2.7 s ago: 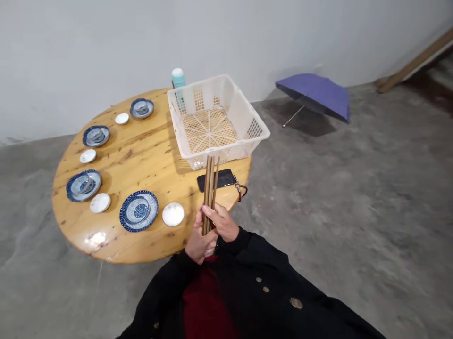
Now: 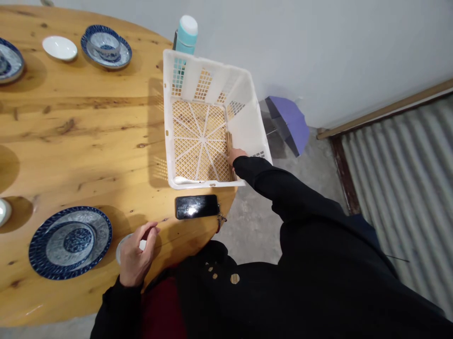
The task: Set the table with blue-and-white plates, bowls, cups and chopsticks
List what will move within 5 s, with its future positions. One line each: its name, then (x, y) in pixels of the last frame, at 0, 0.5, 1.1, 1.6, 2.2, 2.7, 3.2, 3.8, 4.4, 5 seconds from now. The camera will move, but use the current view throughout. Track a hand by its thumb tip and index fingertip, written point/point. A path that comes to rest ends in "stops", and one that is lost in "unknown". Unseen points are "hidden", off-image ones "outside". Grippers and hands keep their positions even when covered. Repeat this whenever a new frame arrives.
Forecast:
left hand: (155, 230)/(157, 225) (155, 231)/(156, 227) (158, 232)/(159, 229) (158, 231)/(160, 228) (150, 236)/(152, 233) (134, 284)/(136, 275) outside outside outside outside
right hand: (227, 158)/(231, 157) (230, 160)/(234, 158) (221, 155)/(225, 153) (219, 157)/(225, 153) (237, 143)/(230, 145) (162, 285)/(160, 289) outside outside outside outside

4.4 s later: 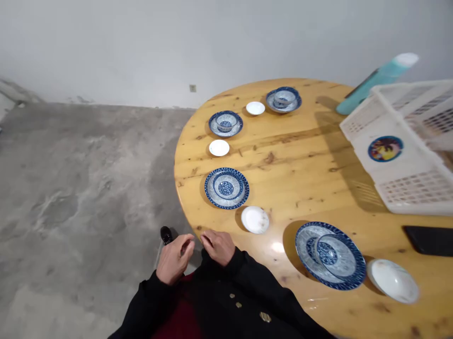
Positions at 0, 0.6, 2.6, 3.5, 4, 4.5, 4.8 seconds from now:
blue-and-white bowl: (284, 98) (284, 98) (286, 93) (229, 117) (229, 124) (233, 121) (232, 116)
blue-and-white bowl: (226, 122) (226, 122) (226, 122) (226, 122) (226, 122) (229, 119) (230, 114)
left hand: (192, 243)/(195, 240) (152, 178)/(157, 180) (283, 84)/(280, 91) (230, 100)/(232, 106) (231, 106)/(238, 109) unknown
right hand: (202, 238)/(201, 241) (170, 194)/(170, 197) (194, 121)/(192, 130) (229, 109)/(233, 118) (228, 121)/(233, 130) (232, 118)/(230, 126) (229, 120)/(225, 122)

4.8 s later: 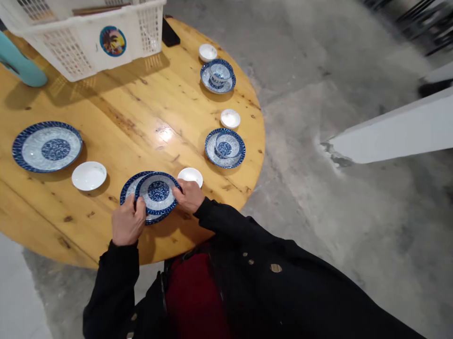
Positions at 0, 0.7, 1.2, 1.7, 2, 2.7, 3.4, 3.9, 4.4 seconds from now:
blue-and-white bowl: (157, 192) (233, 139) (231, 143) (228, 144) (228, 146) (304, 121) (297, 78) (249, 50) (224, 62)
left hand: (142, 198)/(141, 209) (222, 143)/(222, 149) (223, 148)/(213, 145) (224, 145)/(215, 147) (221, 148)/(218, 148) (299, 122)/(292, 119) (294, 75)/(287, 82) (246, 54)/(243, 60) (225, 66)/(222, 72)
right hand: (174, 187)/(174, 192) (244, 133)/(238, 137) (241, 136)/(235, 133) (235, 137)/(234, 140) (237, 142)/(235, 146) (314, 115)/(304, 123) (302, 72)/(298, 81) (254, 41)/(251, 50) (225, 52)/(223, 60)

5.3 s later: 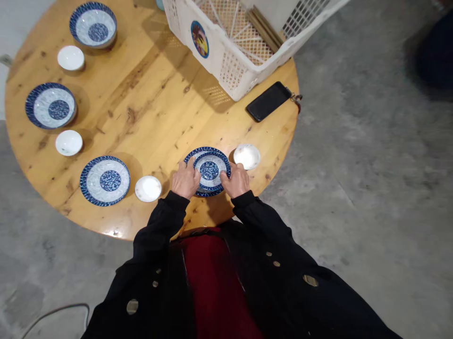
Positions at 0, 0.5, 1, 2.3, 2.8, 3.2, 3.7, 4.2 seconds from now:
blue-and-white bowl: (210, 170) (204, 168) (207, 176) (308, 232) (393, 203) (384, 164) (409, 21) outside
left hand: (196, 169)/(194, 157) (199, 161)/(197, 160) (202, 167)/(198, 158) (303, 229)/(296, 217) (404, 200)/(383, 191) (401, 158)/(374, 154) outside/(391, 8) outside
right hand: (223, 171)/(225, 162) (212, 167)/(211, 167) (222, 177)/(216, 163) (331, 246)/(319, 242) (426, 209)/(401, 207) (419, 162)/(395, 166) outside/(420, 18) outside

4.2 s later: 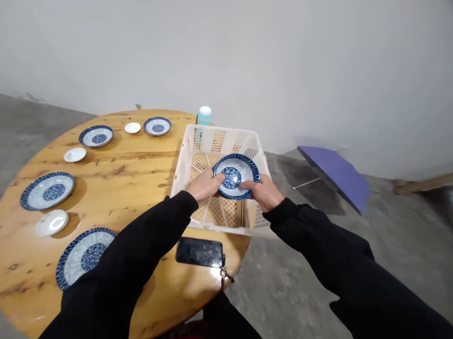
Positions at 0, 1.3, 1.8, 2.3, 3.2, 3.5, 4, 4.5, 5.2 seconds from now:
blue-and-white bowl: (236, 176) (203, 151) (201, 148) (205, 154) stops
left hand: (227, 176)/(226, 177) (200, 152)/(199, 154) (201, 148)/(199, 153) (213, 153)/(214, 156) outside outside outside outside outside
right hand: (238, 185)/(238, 183) (207, 156)/(207, 153) (203, 151)/(204, 152) (223, 143)/(225, 144) outside outside outside outside outside

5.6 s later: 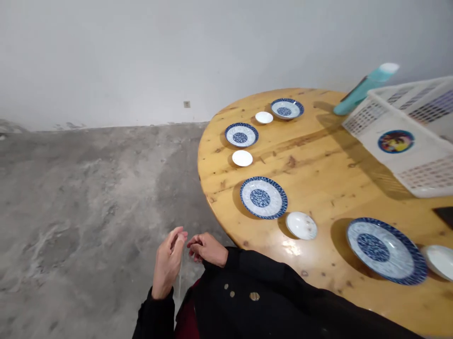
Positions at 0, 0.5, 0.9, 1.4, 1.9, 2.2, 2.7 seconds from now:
left hand: (181, 234)/(183, 229) (199, 179)/(204, 181) (181, 146)/(187, 149) (202, 133)/(205, 138) (236, 98)/(234, 104) (260, 92)/(256, 95) (277, 96)/(276, 97)
right hand: (190, 249)/(186, 249) (197, 198)/(195, 199) (179, 166)/(179, 167) (197, 150)/(196, 151) (212, 138)/(210, 144) (219, 129)/(216, 140) (222, 128)/(217, 139)

